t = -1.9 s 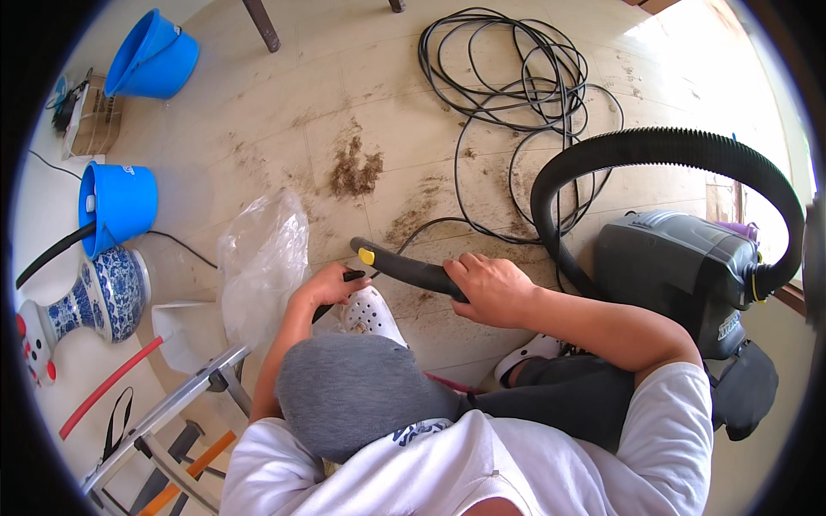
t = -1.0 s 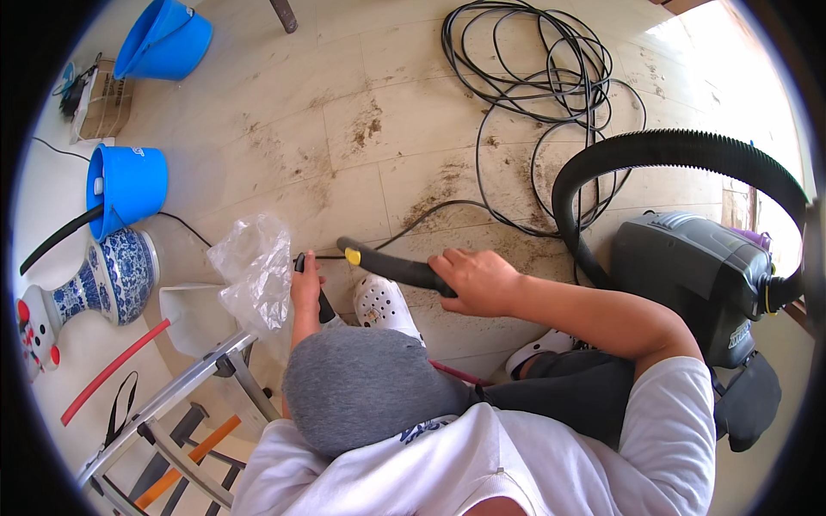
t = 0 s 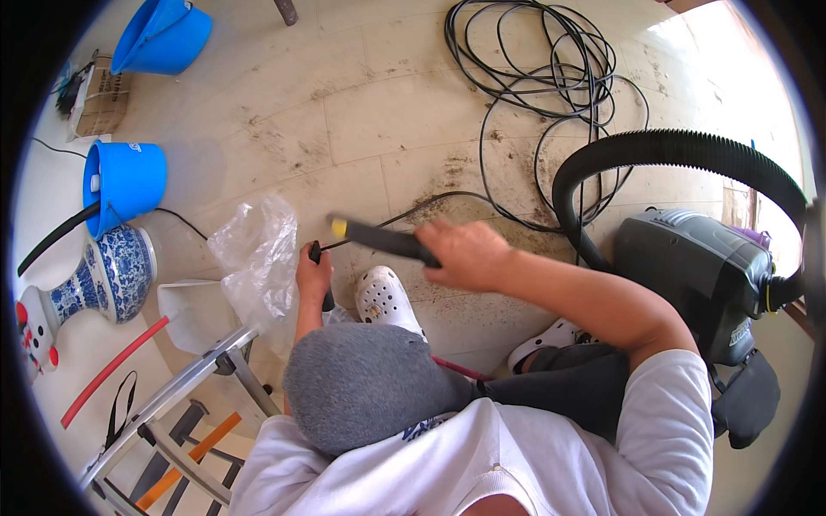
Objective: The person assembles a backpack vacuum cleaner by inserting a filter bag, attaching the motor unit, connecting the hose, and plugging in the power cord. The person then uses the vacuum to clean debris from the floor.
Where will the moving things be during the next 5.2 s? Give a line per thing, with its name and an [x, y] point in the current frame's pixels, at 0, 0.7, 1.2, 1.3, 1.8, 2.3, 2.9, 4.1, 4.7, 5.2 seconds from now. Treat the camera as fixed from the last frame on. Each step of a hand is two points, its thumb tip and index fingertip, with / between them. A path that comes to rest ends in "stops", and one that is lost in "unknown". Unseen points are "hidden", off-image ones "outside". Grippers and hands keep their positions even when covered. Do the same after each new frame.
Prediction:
black vacuum hose with curved handle and yellow slider: [394, 243] [527, 192] [476, 261] [503, 207] [385, 242] [440, 85] [339, 216] [275, 141] [282, 92] [277, 138]
black crevice nozzle: [323, 281] [372, 276] [404, 308] [404, 308] [305, 289] [288, 288] [304, 282] stops
long black power cord: [545, 98] [553, 99] [545, 100] [544, 95] [546, 93] [545, 87] [545, 82] [544, 75] [545, 72] [547, 82]
left hand: [325, 249]/[318, 243] [415, 293]/[419, 283] [418, 328]/[422, 312] [420, 324]/[424, 304] [274, 251]/[291, 262] [259, 265]/[263, 267] [296, 247]/[293, 256] [291, 261]/[282, 269] stops
right hand: [428, 270]/[433, 236] [558, 237]/[564, 223] [512, 300]/[519, 267] [532, 250]/[543, 220] [433, 275]/[430, 239] [459, 132]/[478, 104] [377, 242]/[376, 206] [307, 161]/[304, 131] [301, 115]/[321, 100] [296, 159]/[311, 143]

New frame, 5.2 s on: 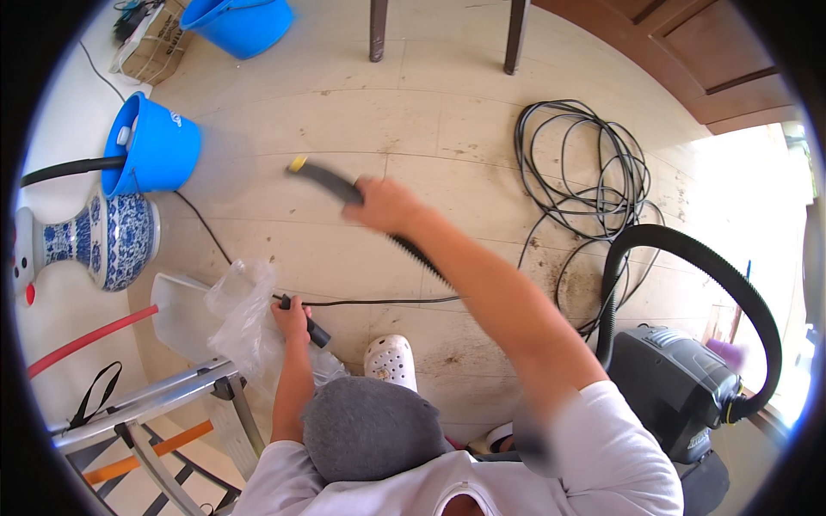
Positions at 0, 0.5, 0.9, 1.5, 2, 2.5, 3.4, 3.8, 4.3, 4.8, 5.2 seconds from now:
black vacuum hose with curved handle and yellow slider: [333, 183] [503, 138] [459, 196] [586, 418] [564, 414] [572, 393] [607, 310] [590, 301] [620, 332] [591, 372] [561, 402]
black crevice nozzle: [307, 324] [303, 325] [295, 323] [475, 277] [491, 282] [550, 205] [562, 169] [546, 156] [464, 158] [443, 164] [428, 159]
long black power cord: [583, 193] [583, 200] [571, 194] [576, 201] [580, 207] [597, 197] [587, 184] [584, 187] [586, 192] [581, 205] [578, 214]
left hand: [298, 296]/[287, 300] [290, 295]/[283, 298] [286, 286]/[273, 286] [493, 312]/[507, 307] [512, 305]/[516, 305] [590, 238]/[592, 230] [569, 177]/[566, 151] [556, 165]/[564, 145] [521, 148]/[510, 134] [494, 159]/[480, 153] [479, 154]/[465, 148]
right hand: [348, 214]/[363, 199] [496, 179]/[515, 175] [465, 243]/[485, 232] [597, 471]/[611, 453] [562, 460]/[584, 441] [561, 436]/[585, 418] [600, 356]/[610, 344] [595, 343]/[596, 335] [624, 367]/[624, 363] [600, 410]/[602, 400] [583, 432]/[585, 414]

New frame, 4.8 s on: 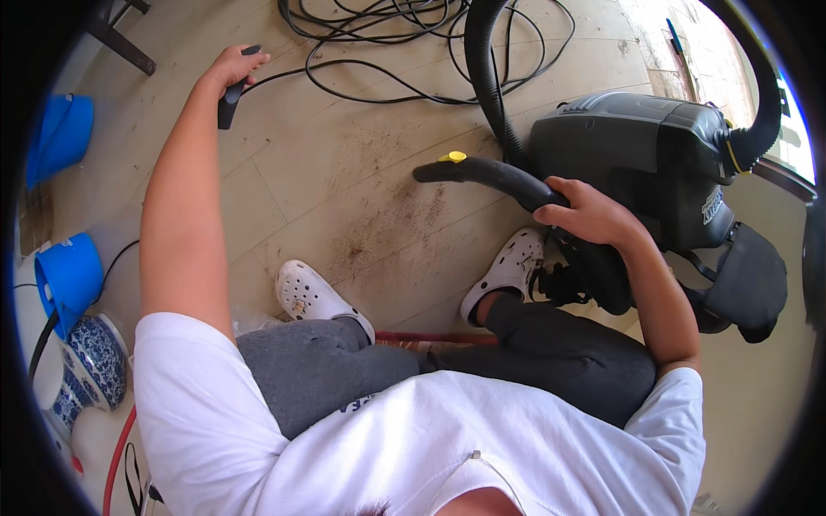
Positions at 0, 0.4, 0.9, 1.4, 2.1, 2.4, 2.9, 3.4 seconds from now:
black vacuum hose with curved handle and yellow slider: [503, 177] [492, 231] [458, 256] [484, 136] [456, 177] [449, 199] [442, 233] [417, 293]
black crevice nozzle: [232, 95] [219, 103] [220, 100] [222, 105] [215, 113] [214, 116] stops
long black power cord: [394, 28] [398, 38] [394, 54] [393, 40] [392, 40] [388, 41] [390, 57] [392, 61]
left hand: [270, 56]/[260, 62] [256, 63]/[245, 69] [254, 61]/[243, 59] [260, 68]/[249, 69] [249, 74]/[240, 79] [247, 76]/[239, 82] [246, 79]/[237, 85] [244, 83]/[234, 86]
right hand: [543, 217]/[547, 205] [540, 256]/[538, 232] [512, 279]/[503, 246] [530, 182]/[534, 151] [506, 209]/[502, 183] [502, 226]/[496, 204] [494, 255]/[484, 230] [466, 309]/[453, 278]

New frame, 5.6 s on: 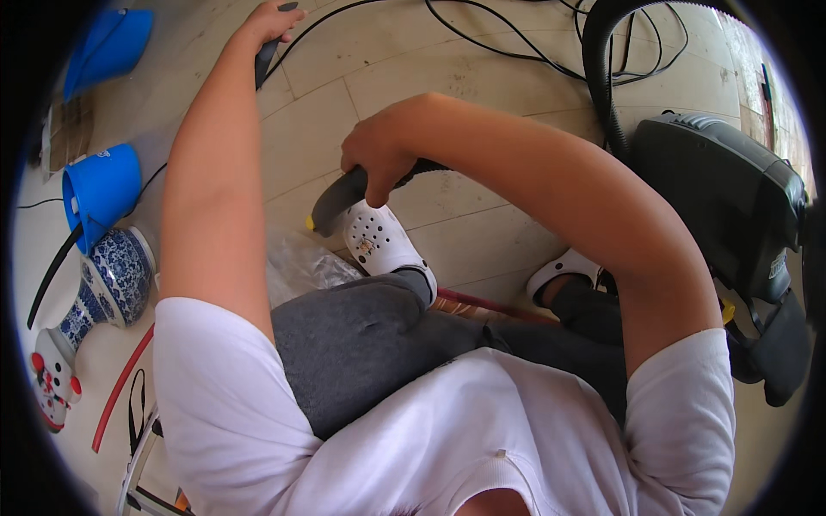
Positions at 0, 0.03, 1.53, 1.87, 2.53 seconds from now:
black vacuum hose with curved handle and yellow slider: [341, 195] [337, 197] [553, 140] [544, 104] [540, 175]
black crevice nozzle: [267, 53] [266, 56] [285, 37] [289, 34] [294, 36]
long black power cord: [497, 28] [497, 29] outside outside outside
left hand: [303, 14]/[292, 16] [303, 16]/[291, 18] [323, 0]/[308, 7] outside/[314, 3] [335, 5]/[322, 6]
right hand: [387, 206]/[380, 186] [382, 206]/[374, 188] [578, 204]/[587, 155] [567, 167]/[572, 124] [595, 224]/[574, 184]

